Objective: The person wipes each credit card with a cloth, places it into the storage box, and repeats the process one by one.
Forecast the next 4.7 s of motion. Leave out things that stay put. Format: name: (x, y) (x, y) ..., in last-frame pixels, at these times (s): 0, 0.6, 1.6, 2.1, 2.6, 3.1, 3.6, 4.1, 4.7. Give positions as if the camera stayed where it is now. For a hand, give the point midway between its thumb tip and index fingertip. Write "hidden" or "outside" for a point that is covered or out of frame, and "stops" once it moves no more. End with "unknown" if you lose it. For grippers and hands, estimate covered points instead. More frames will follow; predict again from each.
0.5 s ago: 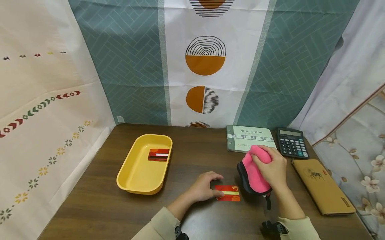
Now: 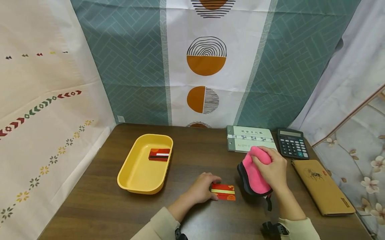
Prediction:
red credit card: (223, 192) (214, 186) (221, 153) hidden hidden hidden hidden (218, 153) (217, 151)
pink cleaning cloth with black trim: (255, 173) (254, 173) (238, 168) (228, 170) (227, 169) (227, 169) (226, 170) (240, 168) (247, 168)
left hand: (219, 191) (210, 184) (214, 152) (219, 149) (218, 149) (217, 149) (216, 150) (208, 150) (205, 150)
right hand: (256, 151) (254, 153) (233, 148) (222, 150) (222, 150) (221, 149) (221, 150) (235, 148) (244, 147)

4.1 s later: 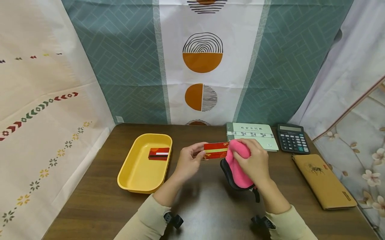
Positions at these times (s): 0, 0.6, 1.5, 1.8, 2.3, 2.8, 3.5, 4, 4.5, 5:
red credit card: (216, 151) (215, 148) (215, 147) (216, 148) (216, 147) (212, 147) (190, 140) (162, 136) (157, 147) (159, 151)
pink cleaning cloth with black trim: (239, 165) (246, 165) (228, 165) (229, 165) (230, 164) (223, 166) (239, 165) (241, 167) stops
left hand: (206, 148) (203, 148) (214, 149) (211, 149) (212, 149) (211, 150) (179, 140) (150, 136) (147, 148) (148, 150)
right hand: (233, 146) (243, 144) (222, 146) (224, 146) (224, 145) (218, 147) (234, 146) (237, 147) stops

